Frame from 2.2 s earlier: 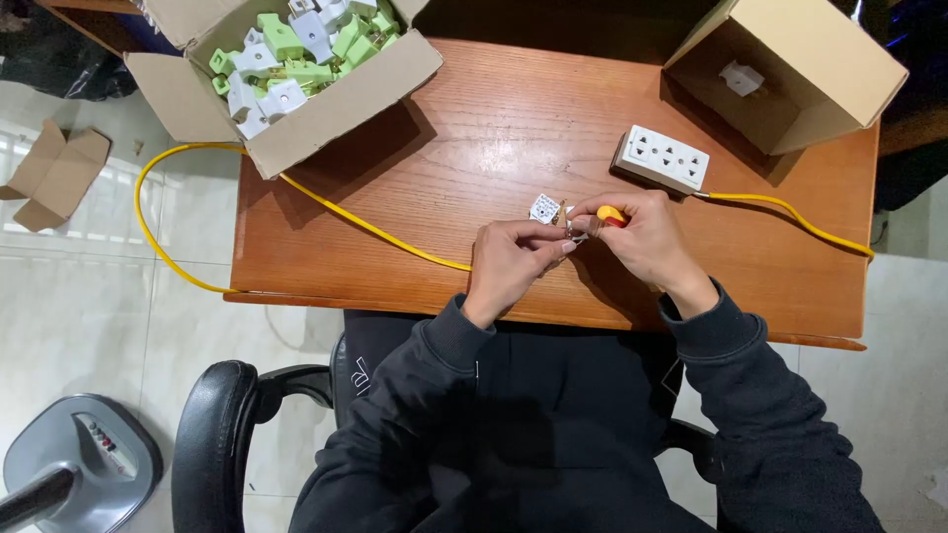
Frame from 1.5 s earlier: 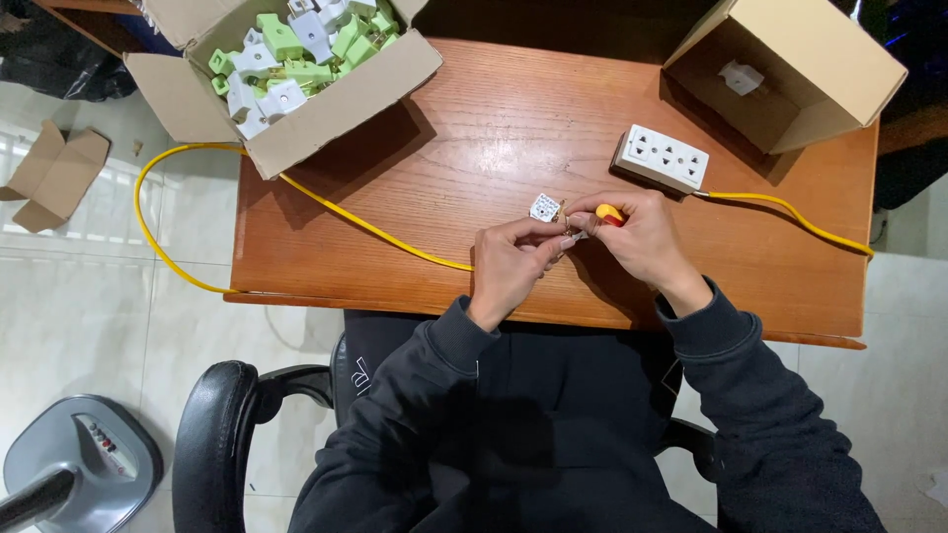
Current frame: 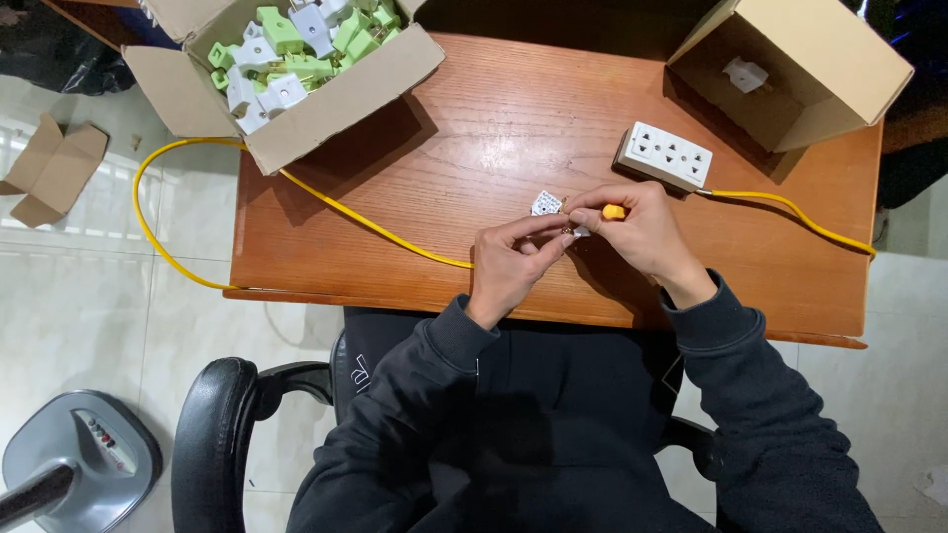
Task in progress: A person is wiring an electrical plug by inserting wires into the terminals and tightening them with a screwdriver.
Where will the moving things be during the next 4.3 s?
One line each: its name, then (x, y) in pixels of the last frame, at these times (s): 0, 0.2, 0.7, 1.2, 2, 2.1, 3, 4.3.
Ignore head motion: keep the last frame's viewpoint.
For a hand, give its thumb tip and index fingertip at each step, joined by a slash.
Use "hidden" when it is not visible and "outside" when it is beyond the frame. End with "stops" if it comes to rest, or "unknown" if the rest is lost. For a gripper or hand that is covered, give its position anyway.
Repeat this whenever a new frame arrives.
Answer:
yellow and red screwdriver: (612, 213) (613, 216) (608, 230) (611, 222) (617, 225) (640, 217) (621, 230) (623, 229)
right hand: (566, 215)/(562, 211) (568, 217)/(563, 212) (562, 218)/(558, 221) (564, 228)/(568, 226) (573, 225)/(562, 209) (592, 210)/(582, 191) (603, 244)/(606, 227) (610, 233)/(643, 223)

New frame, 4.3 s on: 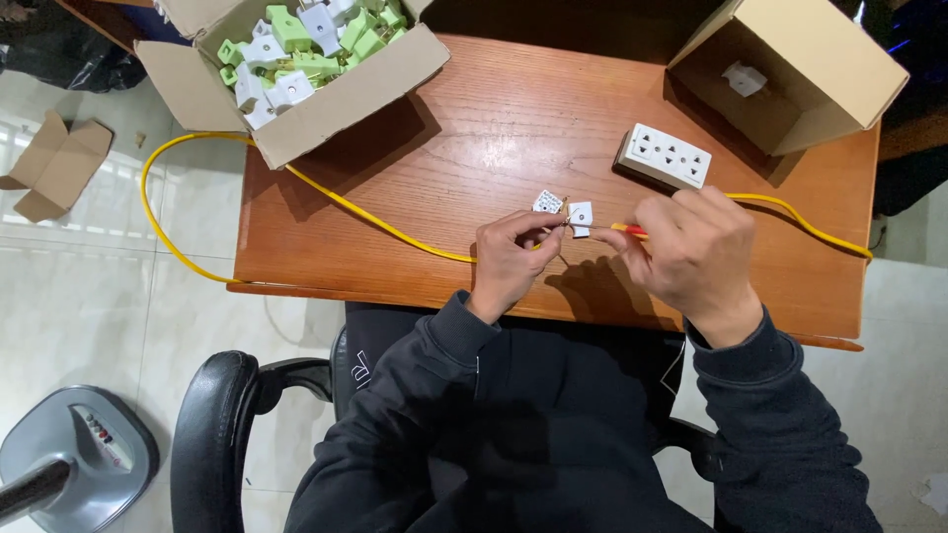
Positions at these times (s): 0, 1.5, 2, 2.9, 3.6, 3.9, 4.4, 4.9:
yellow and red screwdriver: (622, 228) (605, 235) (607, 229) (613, 233) (673, 202) (593, 207) (596, 224) (595, 229)
brass plug pin: (564, 222) (557, 221) (559, 224) (556, 225) (547, 215) (557, 219) stops
left hand: (559, 234)/(565, 218) (552, 230)/(554, 213) (556, 235)/(558, 219) (552, 232)/(553, 217) (547, 225)/(545, 192) (549, 225)/(550, 209) (554, 235)/(548, 227) (552, 229)/(554, 223)
right hand: (609, 232)/(642, 223) (589, 246)/(615, 229) (593, 240)/(621, 222) (596, 241)/(634, 230) (649, 204)/(665, 195) (567, 221)/(565, 201) (564, 221)/(566, 223) (570, 218)/(569, 225)

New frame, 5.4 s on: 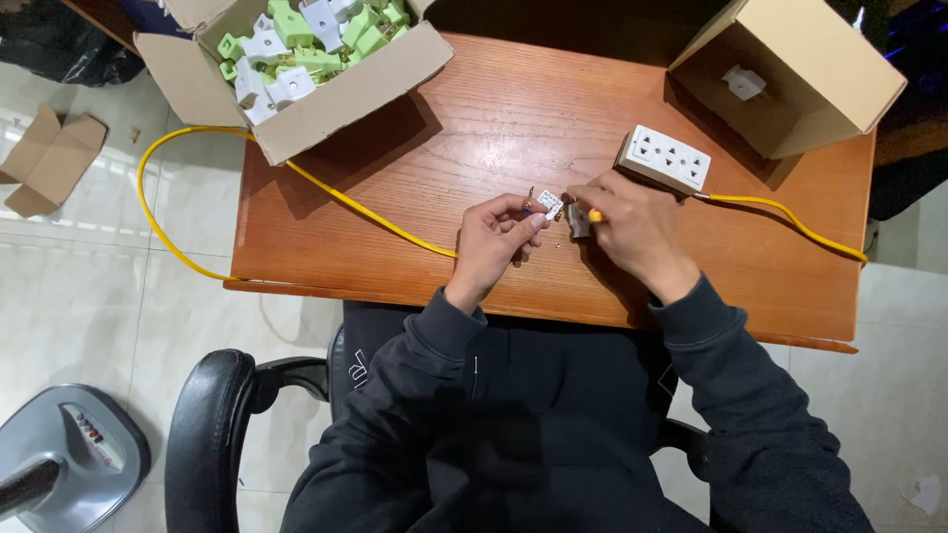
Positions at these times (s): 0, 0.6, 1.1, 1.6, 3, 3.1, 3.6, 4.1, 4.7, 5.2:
yellow and red screwdriver: (595, 216) (587, 225) (604, 227) (606, 225) (622, 220) stops
plain white plug shell half: (578, 221) (590, 225) (604, 230) stops
brass plug pin: (530, 195) (535, 197) hidden hidden (532, 214) (530, 213) (531, 214) (539, 219) stops
brass plug pin: (566, 204) (563, 213) (572, 218) (571, 217) (555, 234) stops
left hand: (544, 215)/(545, 206) (547, 216)/(546, 208) (555, 229)/(559, 217) (555, 229)/(560, 216) (560, 238)/(555, 202) (558, 239)/(553, 199) (559, 240)/(552, 201) (562, 248)/(558, 209) stops
right hand: (584, 207)/(573, 197) (581, 208)/(579, 209) (610, 204)/(582, 208) (614, 203)/(579, 207) (612, 222)/(619, 211) (607, 225)/(614, 211) (607, 220)/(614, 209) (611, 218)/(600, 200) (617, 215)/(596, 192) (607, 237)/(598, 205)

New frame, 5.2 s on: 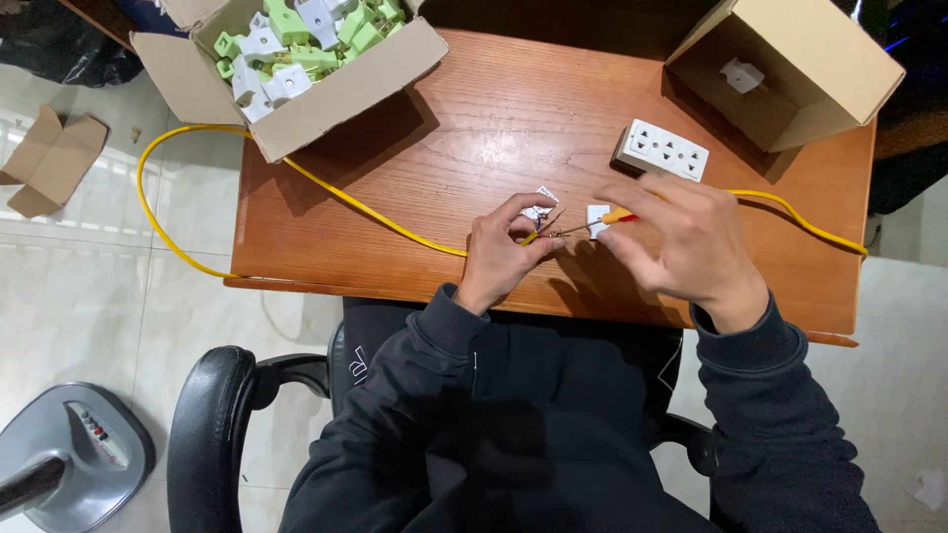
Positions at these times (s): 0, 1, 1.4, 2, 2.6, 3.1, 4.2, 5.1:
yellow and red screwdriver: (612, 218) (594, 227) (595, 221) (607, 210) (616, 207) (610, 208) (600, 224) (608, 226)
brass plug pin: (536, 216) (528, 211) (528, 211) (543, 226) (559, 242) (558, 241) (527, 227) (528, 224)
brass plug pin: (555, 234) (553, 230) (554, 227) (554, 217) (572, 223) (572, 224) (549, 218) (546, 218)
left hand: (560, 246)/(557, 204) (558, 238)/(544, 192) (561, 238)/(546, 197) (545, 216)/(550, 200) (554, 230)/(563, 220) (550, 236)/(563, 227) (556, 224)/(552, 209) (552, 223)/(545, 205)
right hand: (601, 232)/(593, 200) (563, 232)/(578, 250) (559, 221)/(569, 242) (581, 206)/(587, 232) (586, 208)/(597, 235) (588, 211)/(598, 234) (559, 218)/(554, 216) (561, 209)/(561, 219)

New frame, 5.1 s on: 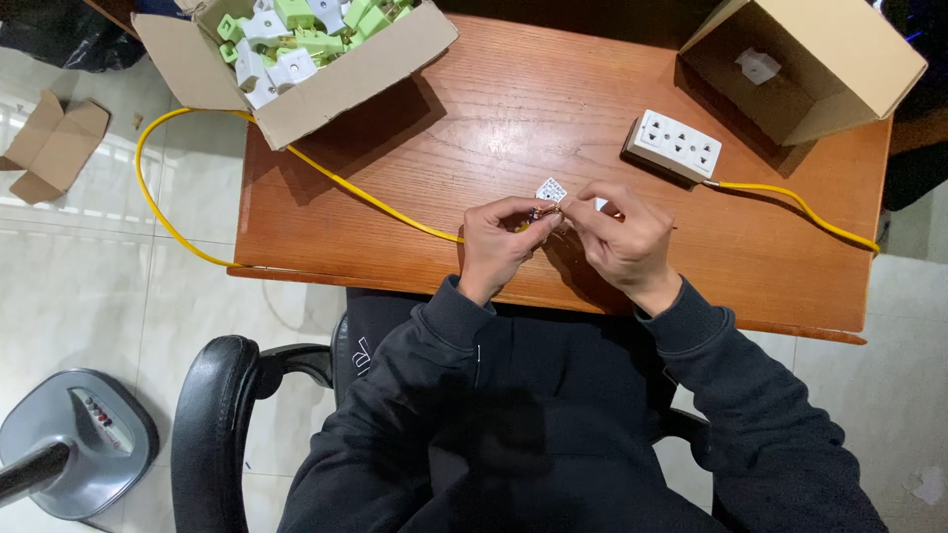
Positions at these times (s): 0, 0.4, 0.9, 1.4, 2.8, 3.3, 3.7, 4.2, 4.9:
yellow and red screwdriver: (618, 219) (602, 218) (601, 226) (603, 213) (598, 216) (608, 225) (606, 229) (614, 223) (611, 223)
right hand: (570, 201)/(569, 211) (565, 206)/(570, 196) (557, 208)/(554, 208) (554, 216)/(556, 204) (570, 212)/(565, 200) stops

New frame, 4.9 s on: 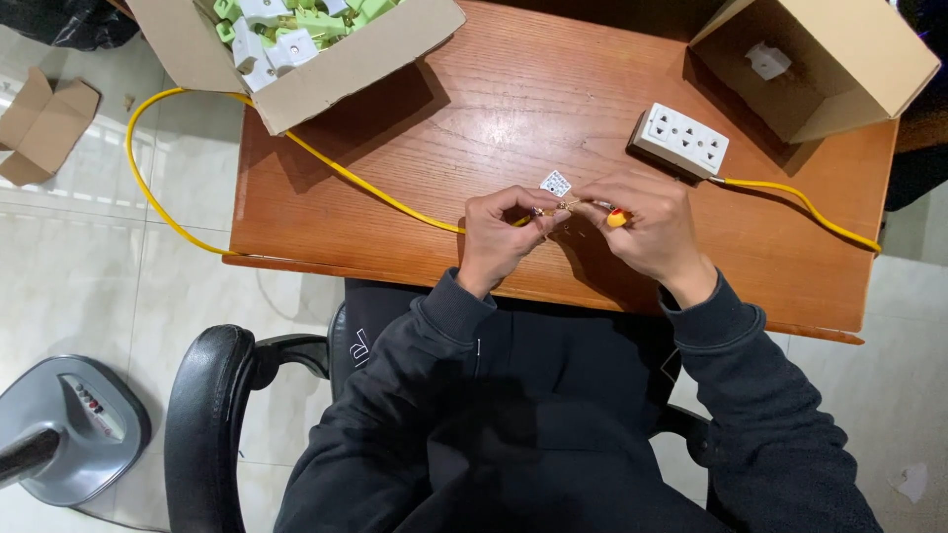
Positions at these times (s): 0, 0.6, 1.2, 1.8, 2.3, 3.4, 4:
yellow and red screwdriver: (616, 218) (651, 214) (621, 218) (624, 213) (597, 221) (598, 234) (598, 234)
right hand: (576, 202)/(575, 201) (621, 233)/(654, 208) (599, 223)/(612, 204) (607, 226)/(622, 206) (584, 193)/(575, 195) (586, 204)/(575, 208) (587, 200)/(578, 208)

